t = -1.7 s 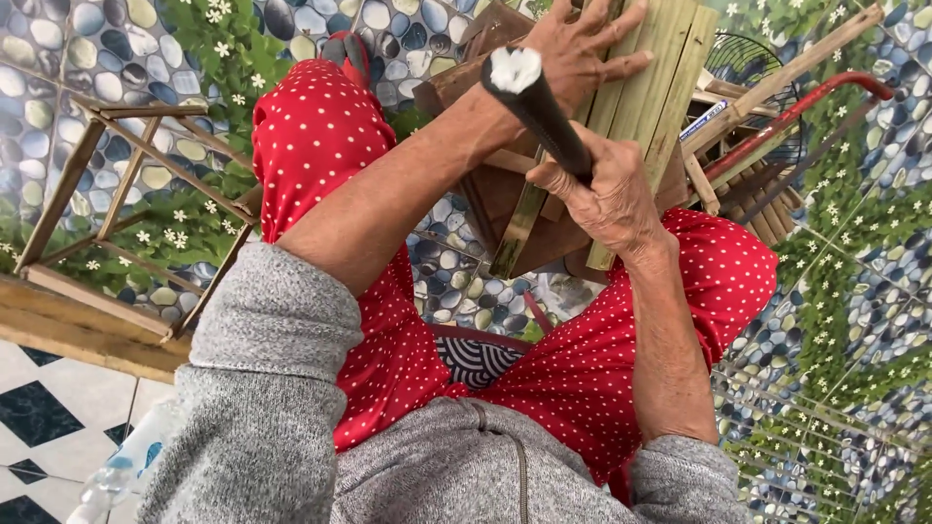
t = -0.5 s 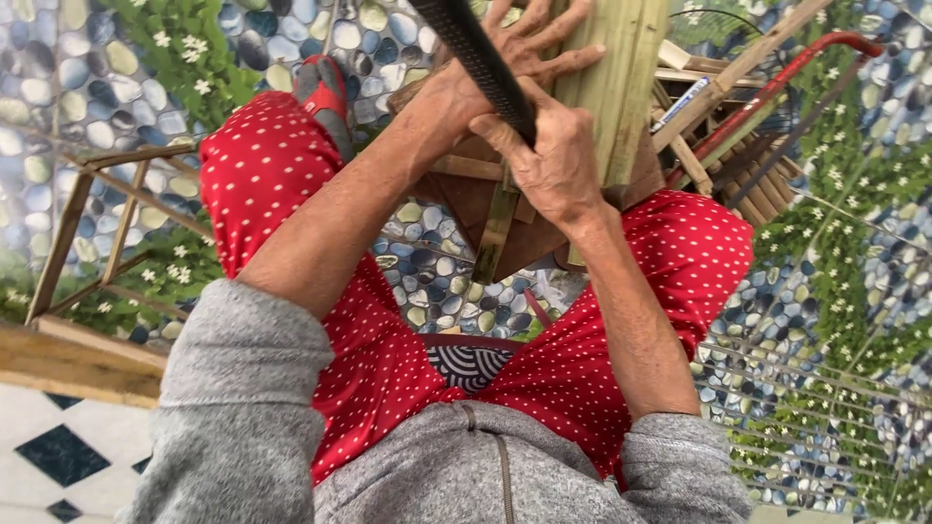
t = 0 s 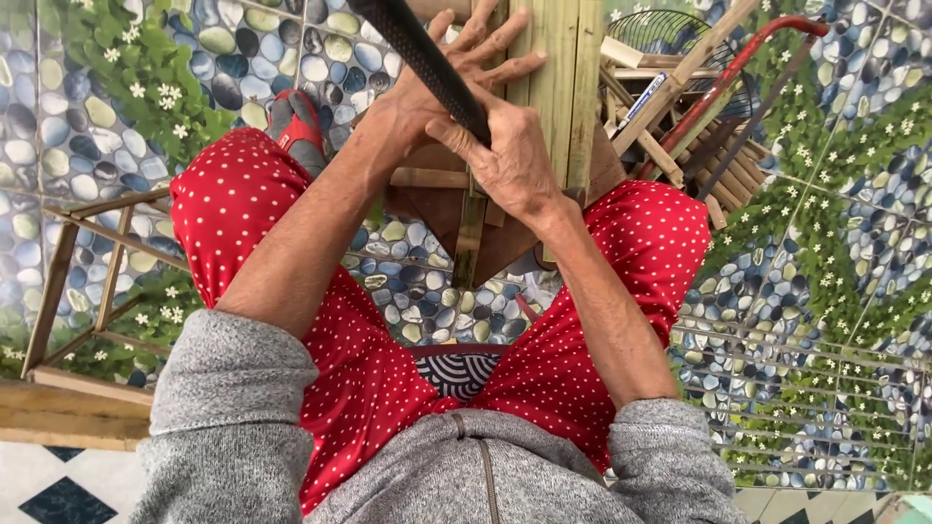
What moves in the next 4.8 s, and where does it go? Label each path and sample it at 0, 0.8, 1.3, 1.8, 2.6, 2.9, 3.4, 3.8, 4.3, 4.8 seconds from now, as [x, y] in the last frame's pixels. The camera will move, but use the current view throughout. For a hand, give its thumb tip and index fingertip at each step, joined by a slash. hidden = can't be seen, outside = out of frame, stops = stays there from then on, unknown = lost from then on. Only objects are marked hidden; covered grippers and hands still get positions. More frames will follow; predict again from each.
claw hammer with black handle: [469, 116] [475, 107] [583, 78] [709, 61] [547, 125] [574, 194] [553, 245] [620, 188] [570, 204] [582, 203]
bamboo slat panel: [546, 80] [548, 79] [525, 89] [549, 92] [549, 92] [549, 92] [546, 96] [542, 96] [529, 90] [533, 102]
left hand: [511, 113]/[541, 54] [510, 92]/[547, 58] [473, 160]/[544, 47] [584, 77]/[584, 61] outside/[555, 23] outside [574, 61]/outside [486, 44]/outside [486, 75]/[476, 7] [495, 72]/[480, 42]
right hand: [430, 132]/[436, 79] [435, 115]/[437, 71] [555, 69]/[547, 93] [761, 34]/[703, 40] [541, 139]/[525, 130] [560, 198]/[551, 196] [550, 241]/[537, 249] [611, 176]/[614, 166] [560, 192]/[563, 192] [576, 191]/[574, 192]

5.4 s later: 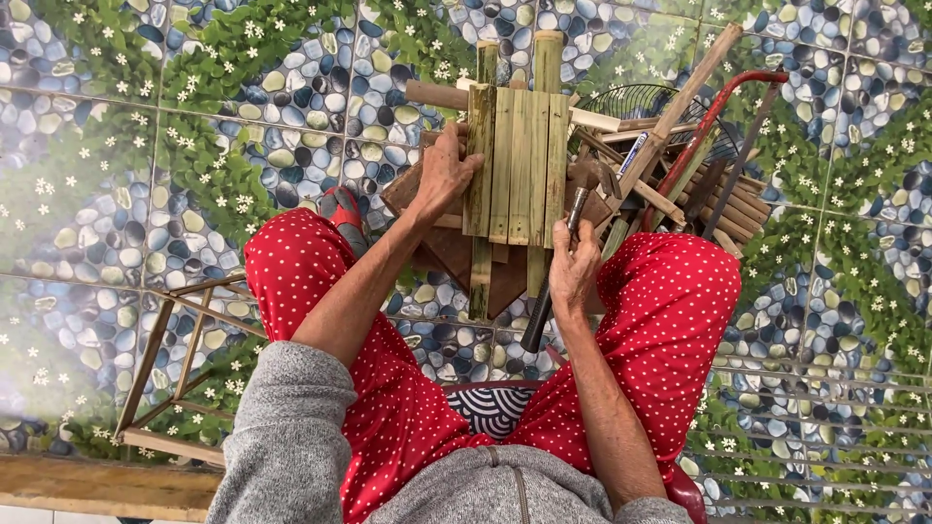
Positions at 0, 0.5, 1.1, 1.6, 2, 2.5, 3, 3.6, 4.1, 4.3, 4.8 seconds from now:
claw hammer with black handle: [569, 233] [538, 263] [559, 252] [571, 175] [574, 138] [570, 141] [574, 142] [576, 135] [566, 137] [566, 134] [546, 170]
bamboo slat panel: [517, 166] [522, 171] [519, 182] [516, 186] [518, 172] [517, 169] [510, 172] [515, 161] [509, 169] [508, 168] [505, 180]
long green bamboo strip: [481, 255] [465, 252] [532, 76] [468, 249] [444, 219] [437, 207] [430, 215] [426, 210] [419, 207] [417, 208] [418, 216]
left hand: [483, 156]/[469, 129] [484, 145]/[489, 111] [470, 268]/[439, 217] [457, 277]/[444, 219] [414, 253]/[427, 211] [413, 212]/[408, 186] [425, 157]/[409, 124] [420, 130]/[402, 103] [421, 154]/[400, 120] [419, 156]/[395, 119] [537, 267]/[536, 238]
right hand: [561, 223]/[563, 227] [530, 255]/[537, 266] [550, 240]/[543, 241] [560, 161]/[562, 166] [559, 130]/[571, 116] [553, 135]/[568, 122] [558, 138]/[565, 134] [559, 134]/[566, 134] [551, 133]/[562, 129] [552, 129]/[557, 121] [533, 165]/[541, 174]

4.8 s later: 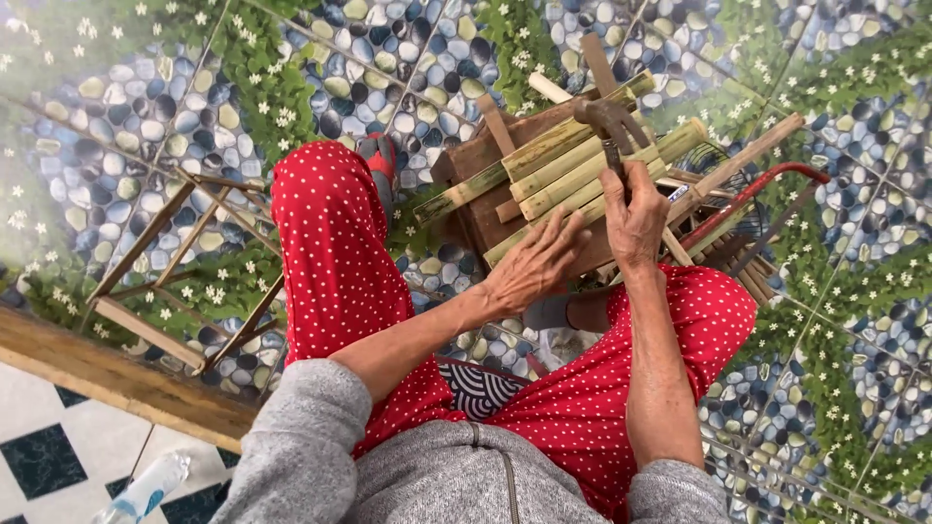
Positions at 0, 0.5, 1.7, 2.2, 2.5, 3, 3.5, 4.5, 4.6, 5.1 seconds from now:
claw hammer with black handle: [619, 178] [629, 146] [595, 160] [626, 164] [657, 165] [657, 170] [647, 178] [640, 204] stops
bamboo slat panel: [575, 175] [572, 164] [568, 190] stops
long green bamboo strip: [502, 172] [502, 172] [528, 153] [525, 156] [532, 151] [488, 172] [522, 158] [516, 159] [509, 168] [489, 201]
left hand: [576, 267]/[587, 239] [567, 236]/[590, 213] [504, 222]/[502, 198] [538, 267]/[535, 210] [456, 220]/[463, 185] [437, 192]/[464, 168] [447, 176]/[468, 158] [464, 179]/[465, 144] [466, 187]/[467, 157] [478, 223]/[479, 189]
right hand: [610, 168]/[611, 181] [610, 137]/[613, 140] [581, 149]/[582, 164] [617, 159]/[621, 161] [652, 152]/[649, 154] [647, 157]/[643, 165] [637, 171]/[636, 174] [639, 181]/[628, 188] stops

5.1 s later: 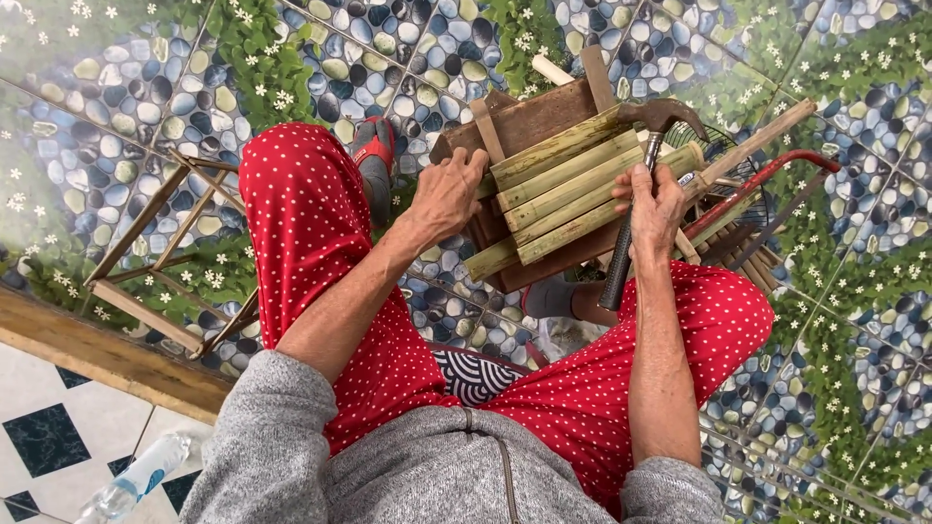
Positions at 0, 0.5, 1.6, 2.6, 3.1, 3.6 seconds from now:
claw hammer with black handle: [642, 186] [629, 196] [598, 222] [607, 218] [634, 221] [628, 190]
long green bamboo strip: [488, 185] hidden [542, 157] [547, 163] [556, 157] [559, 151]
left hand: [476, 207]/[477, 172] [496, 201]/[490, 182] [527, 173]/[539, 151] [490, 222]/[489, 196] [479, 196]/[475, 176] [475, 225]/[477, 214]
right hand: [639, 164]/[628, 174] [624, 178]/[611, 190] [588, 211]/[580, 222] [600, 208]/[591, 217] [629, 208]/[621, 212] [626, 173]/[628, 173]

